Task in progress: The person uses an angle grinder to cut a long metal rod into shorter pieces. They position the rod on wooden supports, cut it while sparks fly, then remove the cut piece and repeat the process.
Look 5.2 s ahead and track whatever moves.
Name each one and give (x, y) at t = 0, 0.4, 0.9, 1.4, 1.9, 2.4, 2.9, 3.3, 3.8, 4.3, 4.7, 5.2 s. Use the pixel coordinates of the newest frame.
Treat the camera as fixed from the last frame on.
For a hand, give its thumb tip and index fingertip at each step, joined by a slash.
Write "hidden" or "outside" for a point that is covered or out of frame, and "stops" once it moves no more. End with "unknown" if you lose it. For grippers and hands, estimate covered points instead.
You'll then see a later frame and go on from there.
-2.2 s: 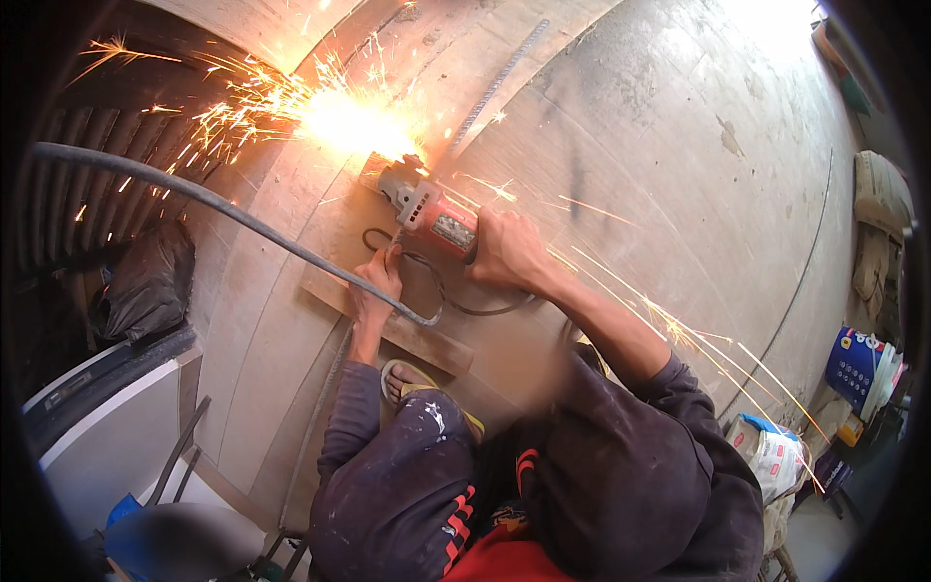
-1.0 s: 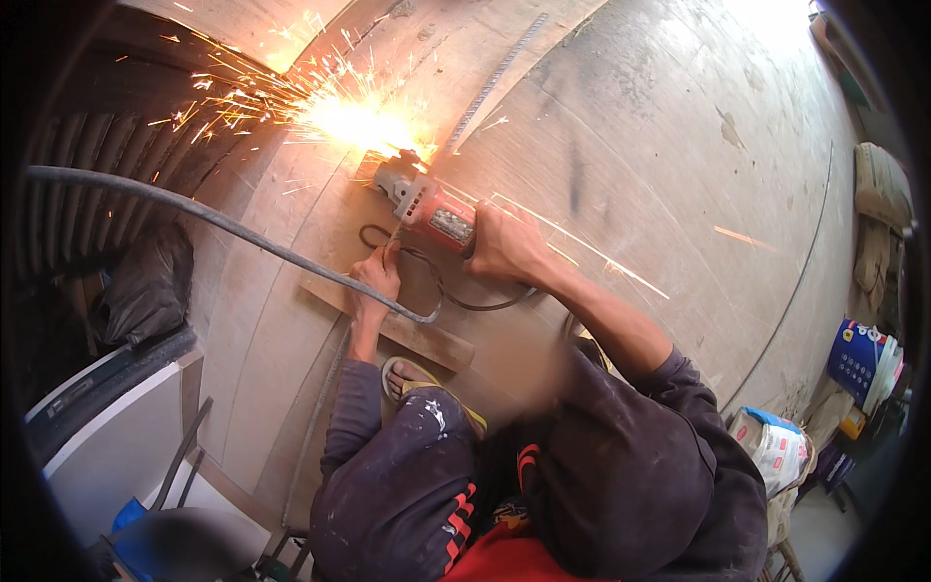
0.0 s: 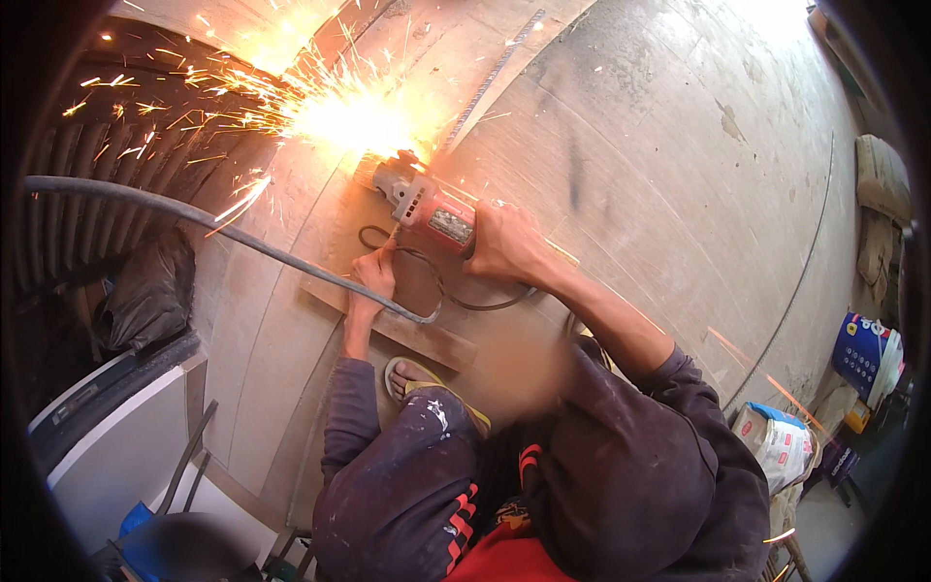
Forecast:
red angle grinder: (432, 210) (433, 210) (431, 207) (434, 213) (442, 237) (439, 220) (440, 220) (436, 217) (434, 214) (433, 212) stops
right hand: (474, 258)/(488, 230) (471, 262)/(486, 235) (471, 257)/(486, 231) (473, 260)/(487, 227) (489, 278)/(496, 249) (480, 262)/(492, 233) (479, 264)/(491, 234) (479, 259)/(492, 232) (473, 260)/(490, 229) (473, 258)/(489, 231) stops

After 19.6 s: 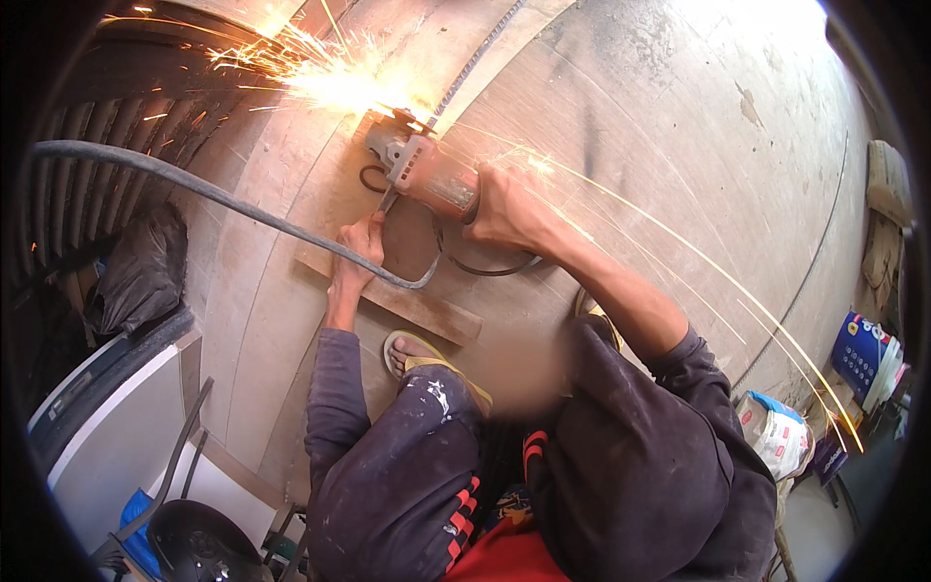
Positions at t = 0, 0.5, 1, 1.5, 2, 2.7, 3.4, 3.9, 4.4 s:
red angle grinder: (436, 175) (435, 174) (435, 173) (432, 174) (432, 174) (473, 181) (501, 189) (435, 186) (431, 184)
long ribbed metal rod: (387, 201) (386, 202) (387, 201) (385, 201) (386, 201) (385, 188) (381, 187) (372, 199) (366, 202)
right hand: (475, 221)/(492, 195) (475, 223)/(492, 195) (474, 222)/(491, 194) (474, 223)/(490, 195) (473, 222)/(488, 191) (502, 246)/(513, 200) (525, 255)/(536, 207) (478, 231)/(493, 201) (480, 223)/(489, 196)

